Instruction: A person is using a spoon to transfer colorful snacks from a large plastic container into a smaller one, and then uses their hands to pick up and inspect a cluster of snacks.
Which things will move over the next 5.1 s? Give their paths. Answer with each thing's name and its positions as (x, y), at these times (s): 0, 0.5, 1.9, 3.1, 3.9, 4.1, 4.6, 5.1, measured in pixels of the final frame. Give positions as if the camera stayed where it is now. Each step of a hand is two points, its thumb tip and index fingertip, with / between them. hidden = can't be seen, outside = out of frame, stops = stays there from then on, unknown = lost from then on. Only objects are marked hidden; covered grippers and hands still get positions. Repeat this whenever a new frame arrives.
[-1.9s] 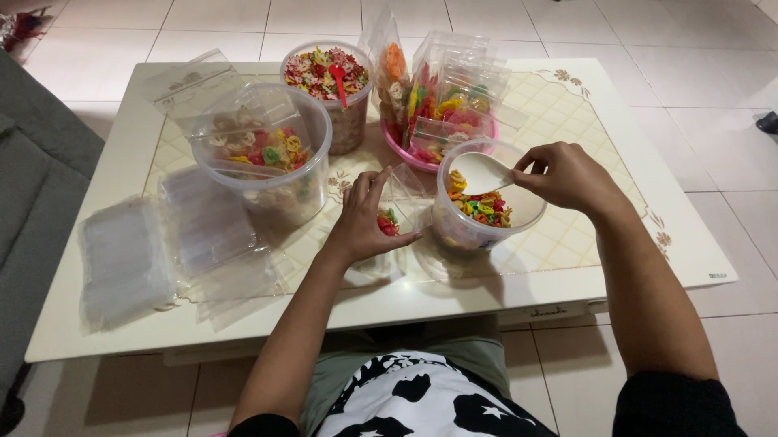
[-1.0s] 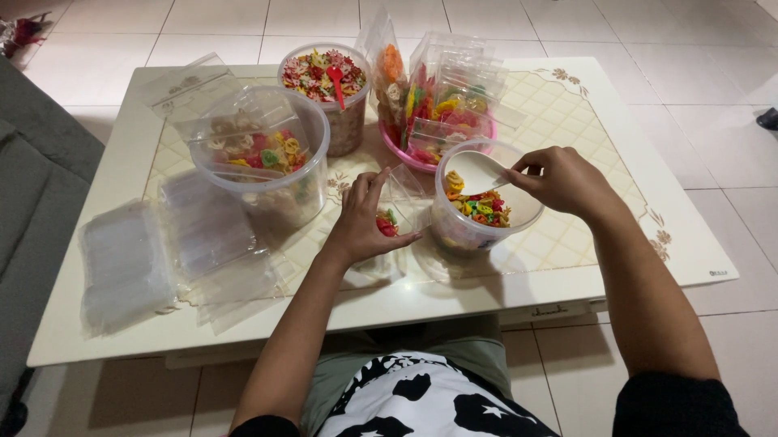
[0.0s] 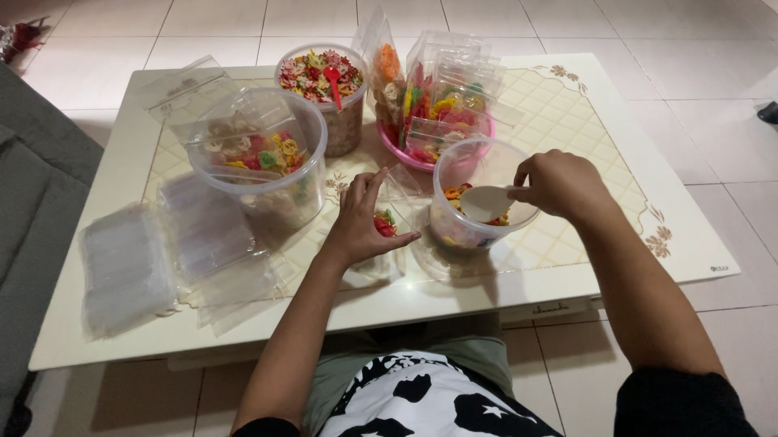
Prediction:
white plastic spoon: (498, 199) (489, 201) (400, 196) (476, 192) (478, 183) (481, 181) (463, 153) (385, 193)
small clear bag of colorful snacks: (384, 228) (384, 229) (355, 250) (363, 240) (362, 240) (362, 239) (362, 241) (357, 236)
left hand: (418, 242)/(386, 171) (418, 241)/(386, 171) (391, 259)/(345, 193) (398, 250)/(358, 184) (396, 247)/(355, 179) (396, 246)/(354, 180) (394, 250)/(353, 184) (392, 247)/(346, 182)
right hand: (517, 197)/(522, 190) (498, 200)/(505, 195) (419, 194)/(428, 191) (487, 188)/(492, 183) (491, 182)/(499, 180) (498, 180)/(502, 181) (476, 151)/(483, 147) (418, 186)/(413, 186)

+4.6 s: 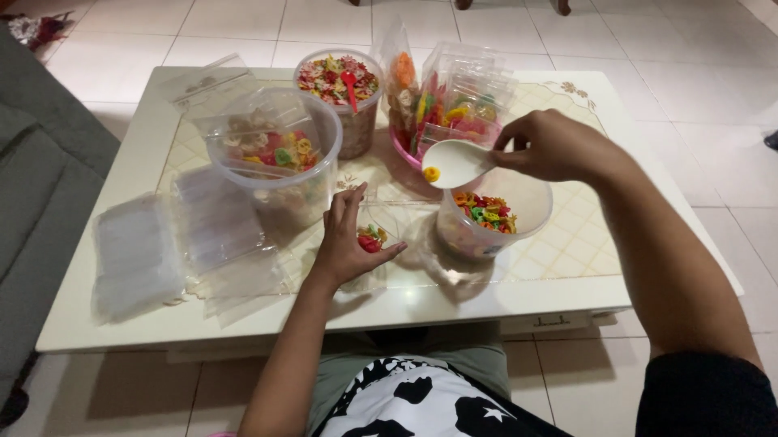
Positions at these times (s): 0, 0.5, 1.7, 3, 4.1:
white plastic spoon: (475, 160) (397, 196) (485, 203) (494, 162) (514, 170)
right hand: (489, 159)/(495, 156) (429, 191)/(425, 190) (493, 198)/(496, 198) (507, 159)/(516, 159) (527, 174)/(537, 169)

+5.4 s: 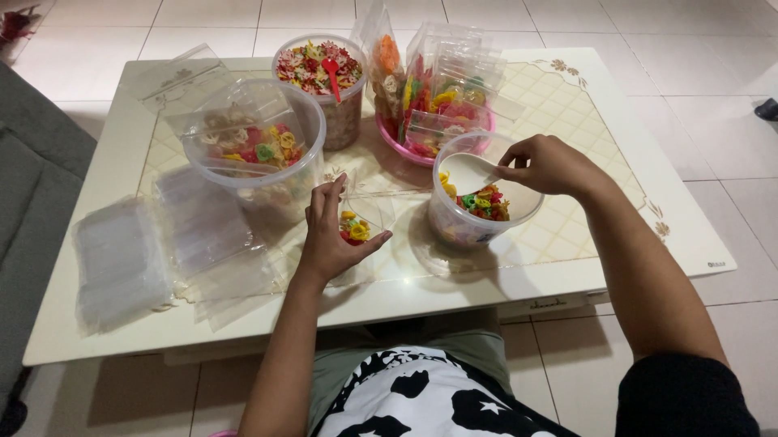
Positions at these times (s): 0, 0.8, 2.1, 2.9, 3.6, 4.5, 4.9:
white plastic spoon: (484, 174) (454, 156) (474, 195) (488, 189) (469, 133) (435, 149) (493, 198)
left hand: (388, 238)/(344, 175) (392, 239)/(349, 175) (389, 236)/(345, 173) (389, 234)/(345, 172) (388, 237)/(343, 173) (386, 237)/(339, 174) (399, 250)/(357, 191)
right hand: (500, 175)/(502, 171) (466, 153)/(473, 152) (478, 196)/(487, 192) (501, 188)/(506, 192) (486, 131)/(500, 134) (457, 168)/(472, 160) (508, 193)/(516, 189)

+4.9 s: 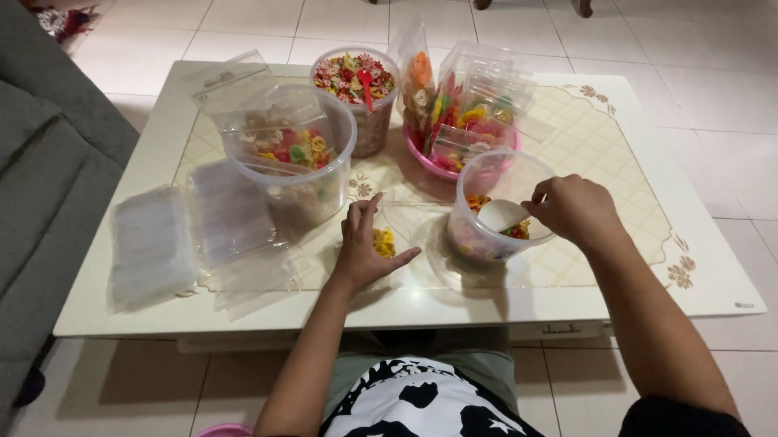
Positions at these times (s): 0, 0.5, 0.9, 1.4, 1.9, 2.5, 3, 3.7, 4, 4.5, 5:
small clear bag of colorful snacks: (384, 245) (383, 245) (393, 246) (395, 253) (383, 256) (387, 260) (385, 262) (382, 243) (380, 240) (380, 242) (390, 251)
left hand: (417, 257)/(381, 196) (419, 231)/(358, 185) (385, 247)/(371, 221) (400, 253)/(382, 255) (381, 254)/(371, 244) (396, 270)/(385, 246) (393, 263)/(385, 252) (397, 277)/(385, 246) (395, 274)/(384, 248) (392, 264)/(385, 254) (392, 259)/(386, 252)
right hand: (529, 210)/(538, 207) (415, 290)/(418, 266) (391, 249)/(395, 245) (384, 249)/(390, 245) (380, 270)/(390, 250) (392, 251)/(396, 246) (386, 261)/(389, 257) (393, 264)/(399, 243) (393, 261)/(402, 242) (389, 270)/(392, 253) (386, 267)/(391, 252)

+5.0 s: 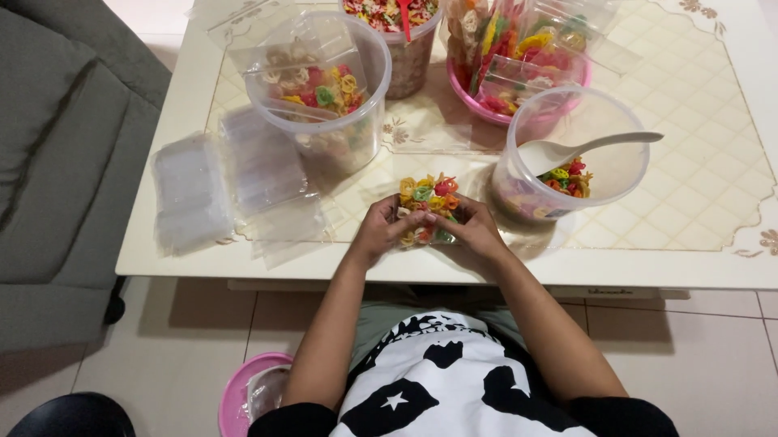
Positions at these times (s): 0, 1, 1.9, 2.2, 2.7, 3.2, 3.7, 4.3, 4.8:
small clear bag of colorful snacks: (428, 206) (429, 217) (434, 230) (437, 224) (424, 204) (429, 197) (426, 200) stops
left hand: (429, 215)/(423, 206) (436, 214)/(422, 216) (444, 224)/(431, 229) (457, 242)/(441, 228) (427, 216)/(421, 195) (428, 223)/(420, 196) (430, 222)/(419, 199) (427, 213)/(419, 207) (417, 201)/(418, 205)
right hand: (422, 224)/(428, 207) (429, 207)/(434, 203) (444, 196)/(440, 200) (448, 187)/(445, 193) (417, 223)/(424, 207) (413, 221)/(425, 215) (423, 211)/(431, 212) (418, 214)/(437, 226) (431, 201)/(440, 216)

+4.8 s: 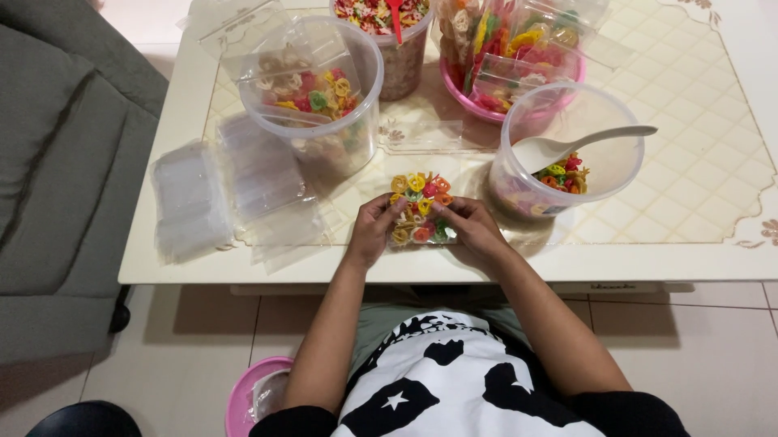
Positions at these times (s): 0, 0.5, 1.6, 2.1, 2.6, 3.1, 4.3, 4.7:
small clear bag of colorful snacks: (421, 205) (426, 198) (424, 203) (424, 203) (423, 203) (423, 204) (423, 221) (424, 226)
left hand: (411, 201)/(412, 204) (430, 223)/(421, 209) (421, 209)/(418, 201) (423, 208)/(419, 204) (422, 209)/(418, 201) (421, 201)/(411, 216) (424, 208)/(418, 211) (423, 217)/(417, 210)
right hand: (425, 200)/(434, 215) (431, 197)/(443, 210) (418, 211)/(449, 216) (415, 215)/(444, 217) (415, 218)/(445, 219) (413, 215)/(445, 219) (419, 207)/(424, 211) (413, 222)/(420, 220)

